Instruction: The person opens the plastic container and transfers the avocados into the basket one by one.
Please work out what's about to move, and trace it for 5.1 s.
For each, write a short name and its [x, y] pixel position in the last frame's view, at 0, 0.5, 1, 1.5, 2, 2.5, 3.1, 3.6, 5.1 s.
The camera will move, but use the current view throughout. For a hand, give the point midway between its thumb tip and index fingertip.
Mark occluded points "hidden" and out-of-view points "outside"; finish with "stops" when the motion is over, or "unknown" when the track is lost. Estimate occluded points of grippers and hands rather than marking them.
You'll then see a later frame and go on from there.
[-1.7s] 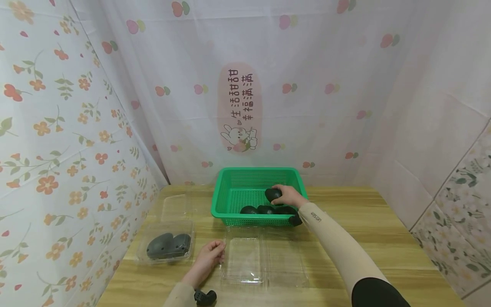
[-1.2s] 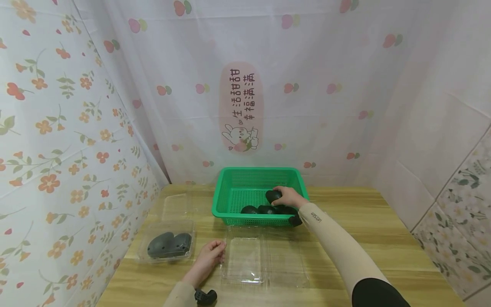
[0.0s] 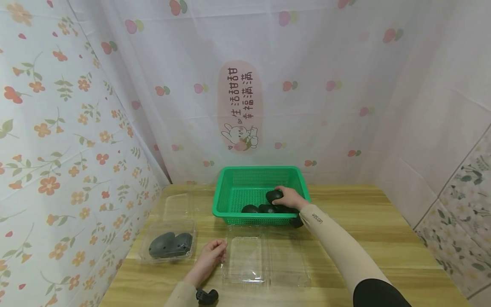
empty clear plastic clamshell container: [265, 259] [265, 259] [265, 259] [265, 259] [265, 259] [265, 259] [264, 259] [265, 260] [280, 259]
left hand: [229, 246] [228, 246] [228, 246] [229, 246] [230, 246] [229, 246] [229, 246] [230, 247] [170, 233]
right hand: [276, 196] [276, 195] [278, 196] [279, 196] [278, 200] [269, 235] [267, 255] [269, 256] [294, 252]

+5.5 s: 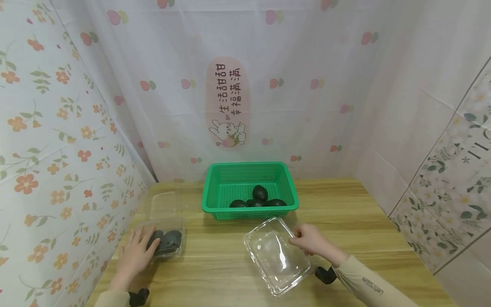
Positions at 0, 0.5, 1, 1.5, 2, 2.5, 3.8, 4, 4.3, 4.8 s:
empty clear plastic clamshell container: [283, 255] [310, 256] [332, 245] [337, 229] [335, 213] [334, 210] [330, 207] [330, 206] [330, 207] [334, 207]
right hand: [297, 244] [323, 242] [344, 235] [349, 222] [344, 209] [342, 204] [338, 203] [338, 203] [336, 201] [335, 193]

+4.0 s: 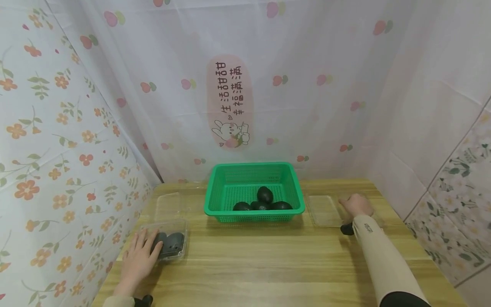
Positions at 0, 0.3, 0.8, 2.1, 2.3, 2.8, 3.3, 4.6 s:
clear plastic clamshell container with avocados: [162, 241] [162, 241] [162, 242] [190, 250] [197, 252] [211, 255] [220, 255] [253, 254]
right hand: [347, 207] [346, 204] [344, 195] [230, 245] [219, 250] [212, 259] [219, 262] [257, 262]

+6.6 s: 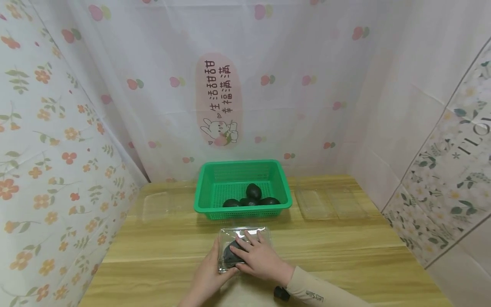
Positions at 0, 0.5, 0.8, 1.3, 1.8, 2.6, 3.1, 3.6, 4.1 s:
left hand: [230, 252] [228, 254] [227, 255] [227, 255] [230, 255] [216, 252] [210, 245] [209, 242] [209, 236]
right hand: [235, 258] [235, 255] [236, 254] [236, 245] [234, 244] [233, 225] [241, 217] [250, 214] [262, 215]

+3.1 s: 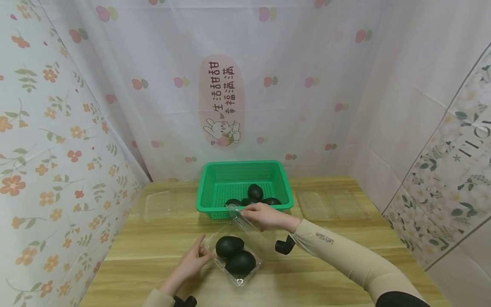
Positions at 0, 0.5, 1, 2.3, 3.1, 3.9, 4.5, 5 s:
clear plastic clamshell container with avocados: [239, 248] [241, 248] [247, 247] [255, 249] stops
left hand: [211, 244] [211, 241] [211, 235] [216, 234] [216, 236] [215, 242] stops
right hand: [243, 217] [252, 213] [264, 214] [292, 237] [294, 243] [291, 245] [280, 236] [251, 238]

